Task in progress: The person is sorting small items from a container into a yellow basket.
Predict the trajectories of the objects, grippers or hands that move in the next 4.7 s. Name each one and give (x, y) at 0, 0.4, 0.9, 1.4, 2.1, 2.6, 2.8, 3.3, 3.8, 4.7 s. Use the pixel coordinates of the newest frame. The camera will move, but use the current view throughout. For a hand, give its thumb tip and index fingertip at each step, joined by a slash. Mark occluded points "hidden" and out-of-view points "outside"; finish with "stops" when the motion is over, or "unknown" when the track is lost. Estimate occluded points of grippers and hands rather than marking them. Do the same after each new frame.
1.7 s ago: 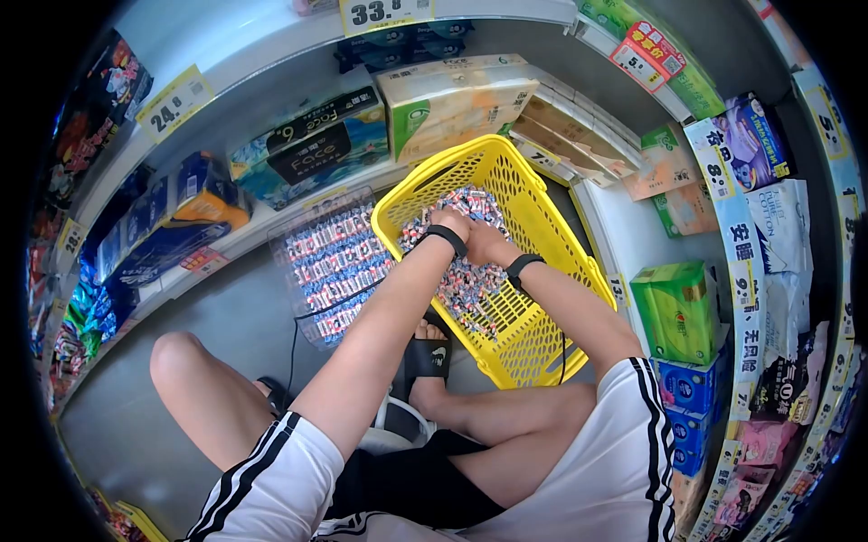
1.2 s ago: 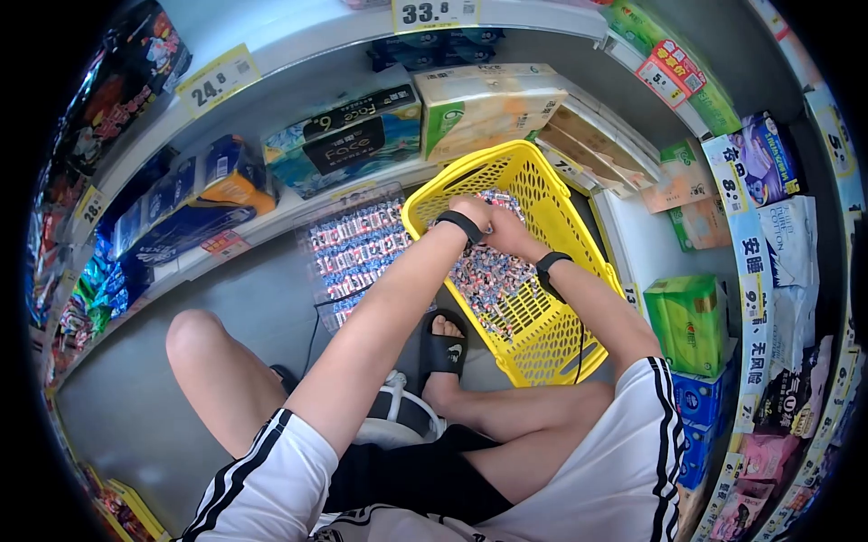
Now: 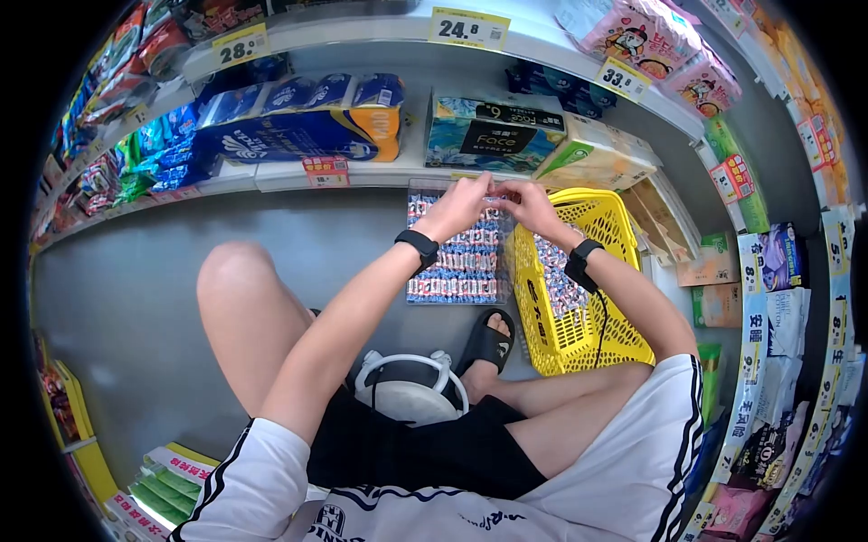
small bunch of blue-and-white wrapped candies: (494, 198) (458, 207) (451, 224) (449, 229) (432, 233) (423, 231) stops
left hand: (490, 200)/(486, 188) (453, 213)/(451, 203) (447, 230)/(441, 223) (444, 233)/(438, 233) (440, 251)/(421, 229) (440, 259)/(425, 234) (440, 260)/(424, 233) (440, 263)/(423, 238) (445, 261)/(424, 243) (449, 264)/(430, 237)
right hand: (496, 202)/(495, 190) (466, 203)/(464, 197) (457, 218)/(454, 214) (451, 226)/(456, 217) (435, 227)/(438, 220) (422, 226)/(428, 219) (426, 226)/(430, 219) (427, 225)/(430, 218) (428, 225)/(423, 222) (437, 226)/(429, 224)

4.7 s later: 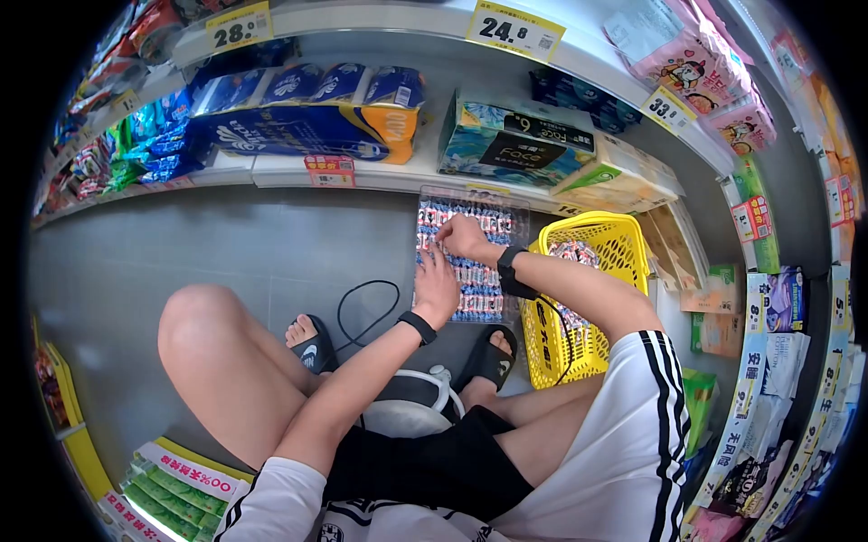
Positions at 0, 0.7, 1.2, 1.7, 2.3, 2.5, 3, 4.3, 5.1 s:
left hand: (457, 280)/(438, 250) (501, 290)/(495, 272) (580, 304)/(585, 282) (565, 297)/(566, 293) (567, 290)/(563, 286) (558, 291)/(550, 281) (566, 287)/(566, 283) stops
right hand: (447, 238)/(439, 235) (479, 224)/(474, 228) (582, 241)/(580, 245) (581, 285)/(573, 280) (570, 294)/(564, 272) (568, 295)/(565, 272) (570, 294)/(561, 270) (566, 283)/(564, 268) (565, 284)/(562, 275)

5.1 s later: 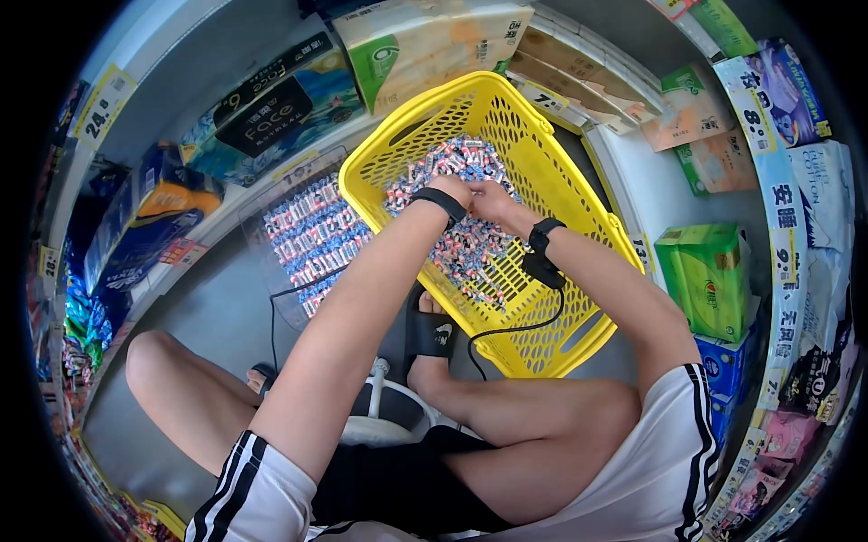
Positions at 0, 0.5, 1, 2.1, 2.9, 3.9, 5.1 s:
small bunch of blue-and-white wrapped candies: (473, 194) (464, 184) (452, 171) (271, 238) (282, 251) (304, 263) (287, 246)
left hand: (458, 207)/(461, 204) (461, 205)/(459, 197) (438, 200)/(436, 190) (275, 241)/(267, 225) (284, 254)/(292, 254) (309, 267)/(305, 264) (316, 280)/(285, 253)
right hand: (457, 200)/(452, 191) (461, 200)/(464, 187) (438, 188)/(429, 181) (280, 232)/(278, 220) (289, 243)/(280, 238) (306, 259)/(308, 249) (295, 236)/(291, 224)

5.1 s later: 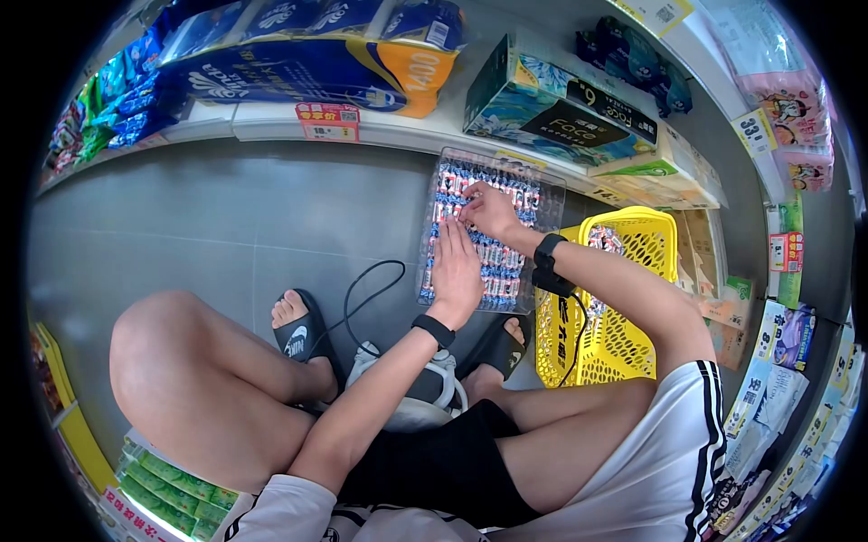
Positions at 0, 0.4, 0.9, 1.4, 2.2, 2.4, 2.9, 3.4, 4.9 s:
left hand: (468, 264)/(457, 220) (467, 266)/(454, 223) (466, 262)/(456, 219) (477, 255)/(456, 220) (497, 260)/(480, 234) (515, 270)/(504, 254) (586, 325)/(585, 312) (625, 318)/(621, 311) (570, 304)/(569, 295)
right hand: (467, 209)/(466, 195) (465, 212)/(461, 199) (465, 217)/(455, 206) (470, 212)/(457, 202) (485, 218)/(477, 213) (505, 225)/(493, 221) (583, 264)/(577, 260) (609, 287)/(605, 288) (569, 328)/(558, 300)

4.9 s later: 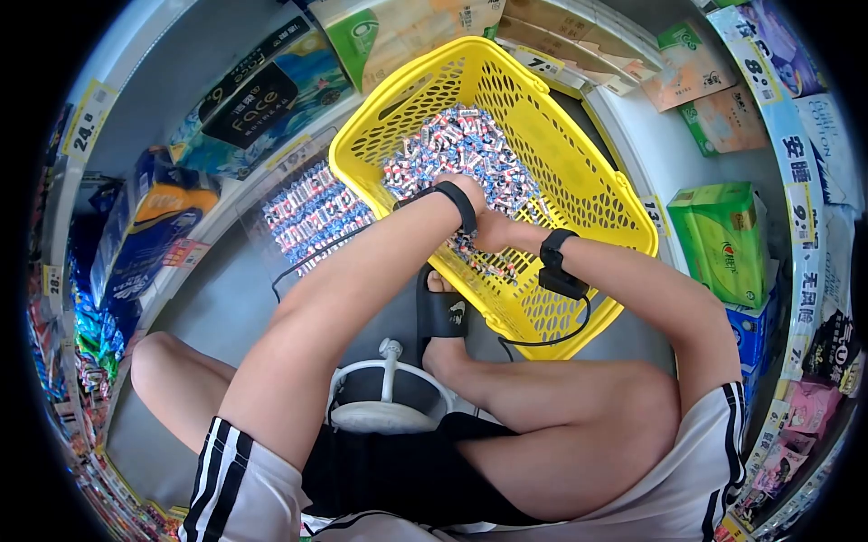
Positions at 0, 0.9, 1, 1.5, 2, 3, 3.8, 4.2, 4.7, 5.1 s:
small bunch of blue-and-white wrapped candies: hidden hidden hidden (458, 155) (373, 172) (303, 232) (311, 237) (296, 230) stops
left hand: (469, 215)/(468, 204) (456, 207)/(471, 192) (453, 206)/(466, 191) (416, 178)/(423, 149) (335, 184)/(331, 173) (287, 247)/(288, 246) (303, 252)/(298, 249) (299, 268)/(283, 249) (305, 267)/(284, 240) (308, 267)/(286, 239)
right hand: (480, 242)/(458, 219) (455, 212)/(467, 204) (456, 209)/(466, 201) (439, 163)/(434, 152) (366, 170)/(367, 160) (296, 232)/(289, 226) (300, 239)/(310, 223) (295, 227)/(294, 214) (298, 222)/(293, 209) (302, 222)/(295, 218)

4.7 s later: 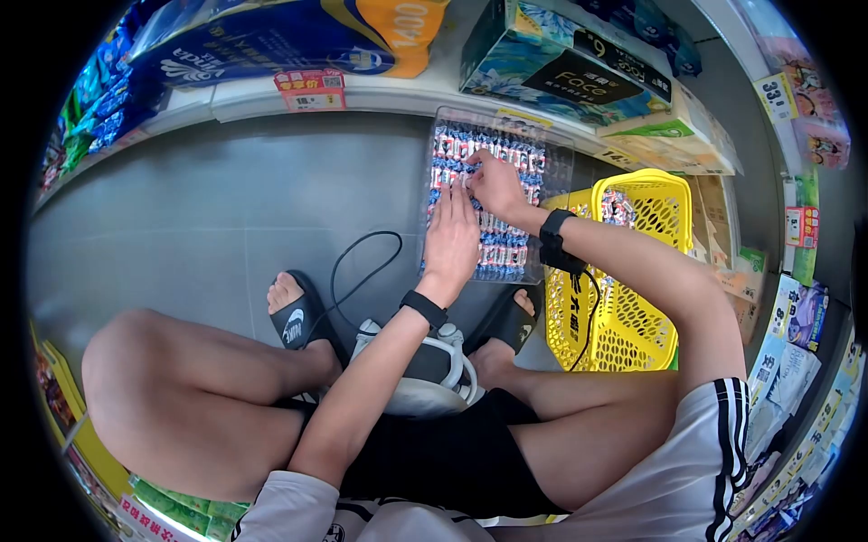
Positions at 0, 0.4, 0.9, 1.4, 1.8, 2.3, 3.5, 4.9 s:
left hand: (460, 225)/(462, 185) (458, 225)/(461, 185) (458, 225)/(460, 186) (459, 225)/(462, 185) (475, 224)/(481, 197) (575, 285)/(571, 273) (624, 260)/(623, 256) (584, 264)/(580, 254)
right hand: (473, 177)/(473, 160) (479, 180)/(468, 169) (469, 185)/(465, 169) (485, 187)/(462, 169) (493, 185)/(479, 171) (548, 218)/(538, 210) (586, 282)/(585, 262) (587, 282)/(585, 273)

